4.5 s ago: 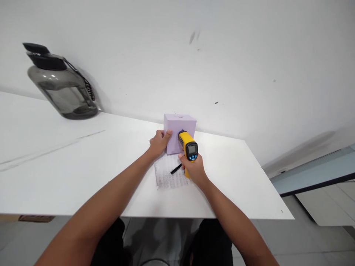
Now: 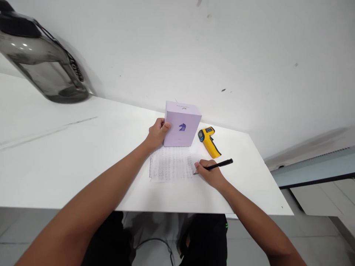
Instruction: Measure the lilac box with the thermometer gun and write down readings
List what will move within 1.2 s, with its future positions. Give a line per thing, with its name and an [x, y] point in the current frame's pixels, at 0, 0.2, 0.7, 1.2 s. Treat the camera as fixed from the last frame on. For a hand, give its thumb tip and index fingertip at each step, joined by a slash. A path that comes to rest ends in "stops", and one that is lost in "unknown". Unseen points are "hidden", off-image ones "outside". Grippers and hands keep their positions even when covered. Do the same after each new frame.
right hand: [191, 163]/[206, 172] [191, 162]/[205, 172] [192, 161]/[208, 171] [195, 157]/[201, 171]

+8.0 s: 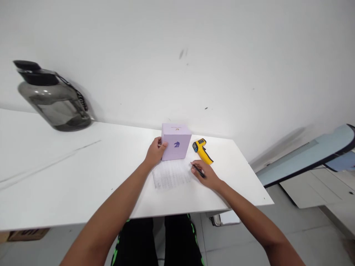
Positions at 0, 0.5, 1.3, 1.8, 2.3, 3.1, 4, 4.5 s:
black pen: [198, 170] [209, 173] [208, 171] [206, 170] [204, 169] [202, 167] [189, 176] [177, 171]
right hand: [188, 168]/[188, 168] [190, 172]/[195, 181] [188, 174]/[199, 183] [188, 174]/[199, 183] [189, 171]/[200, 182] [189, 172]/[202, 182] [193, 172]/[189, 167] [205, 160]/[206, 157]

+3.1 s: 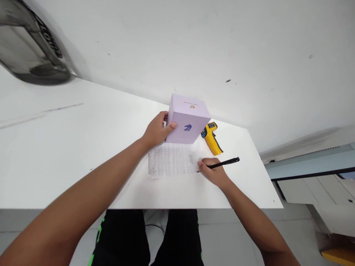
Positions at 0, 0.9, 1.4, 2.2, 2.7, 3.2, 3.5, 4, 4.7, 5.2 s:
lilac box: [187, 120] [188, 120] [187, 117] [180, 115] [182, 115] [182, 115] [182, 116] [182, 117] [166, 103] [165, 105]
yellow thermometer gun: [211, 137] [211, 137] [210, 136] [212, 129] [194, 132] [194, 133] [194, 133] [205, 135] [213, 128] [213, 128]
black pen: [220, 164] [197, 173] [181, 164] stops
paper record sheet: [175, 160] [175, 160] [175, 160] [175, 160] [175, 160] [175, 160] [175, 160] [175, 160] [175, 160] [182, 156]
left hand: [179, 122]/[171, 116] [178, 121]/[172, 117] [177, 115]/[169, 116] [173, 111]/[164, 115] [176, 115]/[166, 116] [177, 116]/[166, 116] [177, 116]/[166, 116] [177, 118]/[165, 113] [166, 109]/[148, 102] [184, 140]/[183, 133]
right hand: [193, 161]/[206, 173] [196, 161]/[192, 154] [213, 149]/[214, 145] [205, 137]/[202, 139] [183, 144]/[189, 147] [183, 144]/[188, 145] [183, 143]/[186, 142] [194, 151]/[194, 140] [213, 132]/[203, 134] [209, 136]/[215, 129]

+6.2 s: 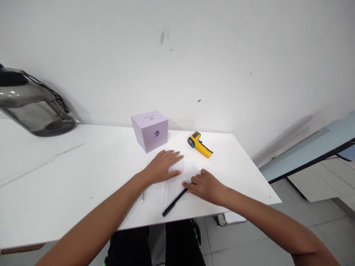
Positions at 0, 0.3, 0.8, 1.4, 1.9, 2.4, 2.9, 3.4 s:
black pen: [176, 201] [200, 163] [205, 162] [204, 160] stops
left hand: [182, 171]/[183, 156] [181, 174]/[177, 150] [183, 177]/[183, 159] [184, 177]/[185, 162] stops
right hand: [187, 189]/[183, 189] [189, 159]/[188, 158] [188, 157]/[190, 163] stops

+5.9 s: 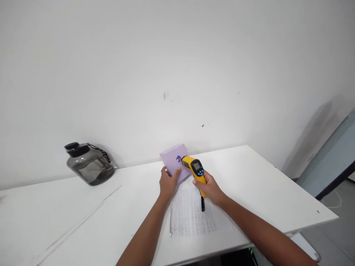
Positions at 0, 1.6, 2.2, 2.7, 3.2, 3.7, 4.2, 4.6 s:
lilac box: [175, 162] [182, 164] stops
yellow thermometer gun: [195, 169] [202, 168] [205, 166] [204, 167] [205, 166] [205, 163] [208, 161] [215, 157]
left hand: [179, 167]/[168, 167] [186, 170]/[173, 167] stops
right hand: [191, 182]/[194, 176] [199, 172]/[199, 170] [204, 167]/[202, 167] [202, 169]/[201, 168] [199, 172]/[201, 169] [200, 173]/[202, 161] [202, 170]/[205, 158] [213, 164]/[216, 154]

